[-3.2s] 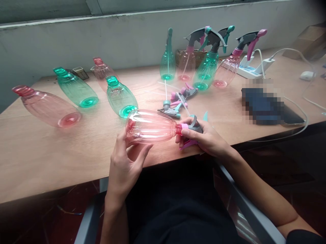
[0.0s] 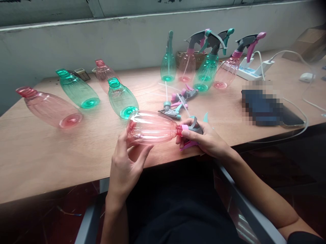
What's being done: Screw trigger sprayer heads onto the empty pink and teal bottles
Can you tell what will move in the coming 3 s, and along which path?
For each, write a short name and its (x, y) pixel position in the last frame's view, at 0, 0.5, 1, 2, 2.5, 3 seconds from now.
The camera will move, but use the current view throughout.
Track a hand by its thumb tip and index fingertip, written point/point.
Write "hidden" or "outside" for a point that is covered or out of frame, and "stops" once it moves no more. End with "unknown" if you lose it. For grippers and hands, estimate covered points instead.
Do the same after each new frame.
left hand: (151, 147)/(135, 125) (151, 147)/(135, 124) (150, 147)/(134, 125) (146, 144)/(130, 124) (152, 151)/(135, 133) (150, 149)/(132, 126)

